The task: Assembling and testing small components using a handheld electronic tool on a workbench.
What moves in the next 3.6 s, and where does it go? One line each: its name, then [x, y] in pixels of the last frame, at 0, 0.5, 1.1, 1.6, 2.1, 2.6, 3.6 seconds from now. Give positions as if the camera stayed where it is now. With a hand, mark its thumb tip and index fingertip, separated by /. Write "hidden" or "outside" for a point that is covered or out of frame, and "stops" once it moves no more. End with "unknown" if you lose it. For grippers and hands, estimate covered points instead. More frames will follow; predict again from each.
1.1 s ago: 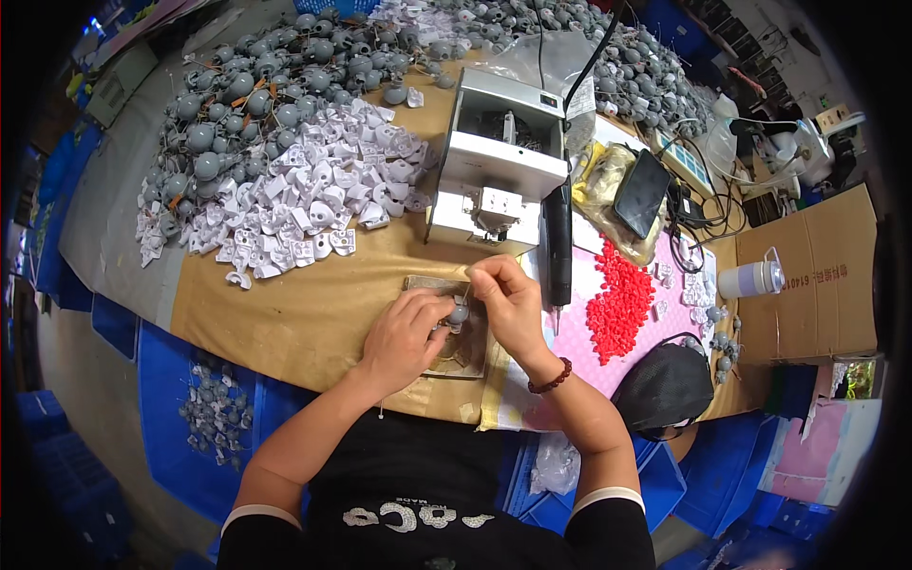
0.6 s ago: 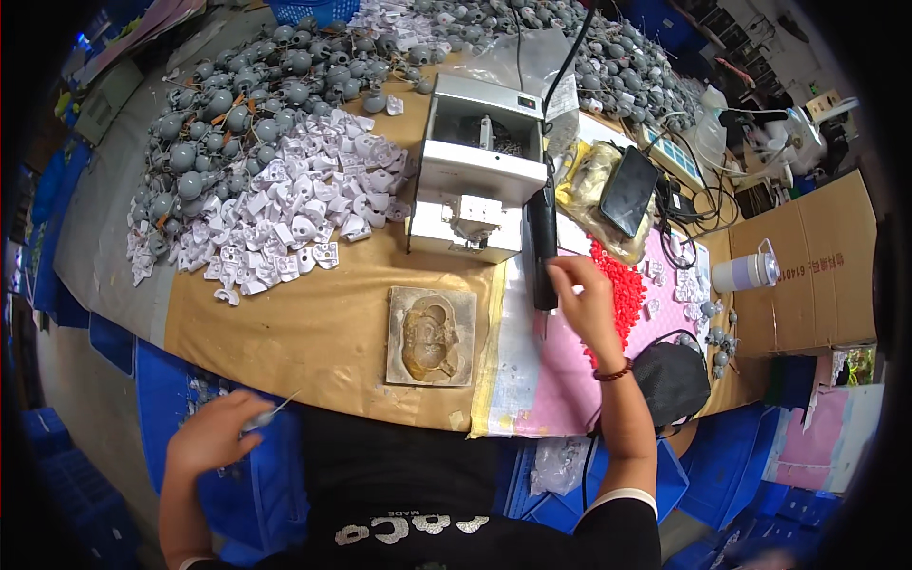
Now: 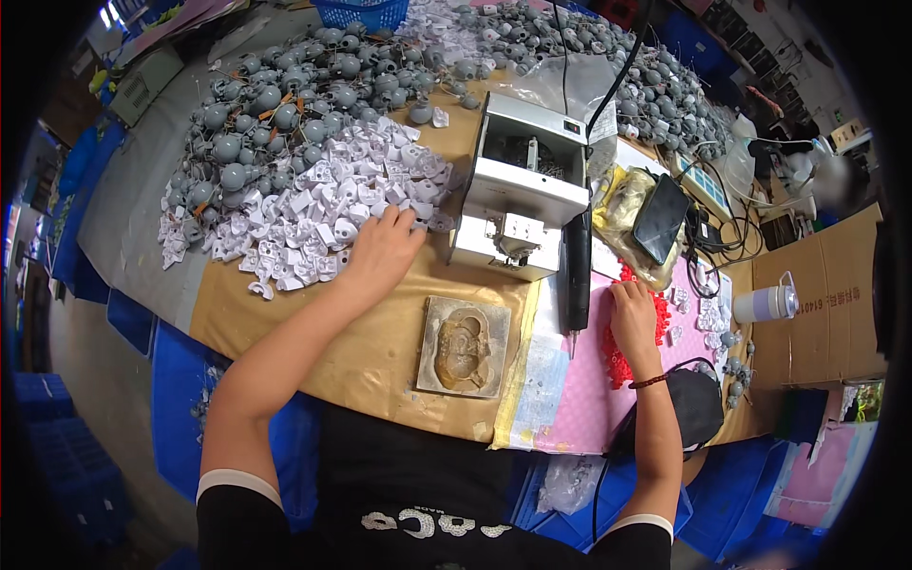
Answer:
white plastic housing: hidden [384, 317] [463, 344] stops
small red plastic piece: hidden [601, 293] hidden hidden [463, 342] stops
left hand: [406, 251]/[411, 239] [378, 327]/[385, 312] [464, 358]/[463, 331] [523, 525]/[541, 502] outside outside [430, 79]/[435, 66]
right hand: [619, 302]/[614, 292] [600, 302]/[602, 296] [498, 346]/[505, 340] [468, 361]/[466, 344] [652, 213]/[687, 209] [646, 211]/[684, 213] [705, 268]/[708, 257]

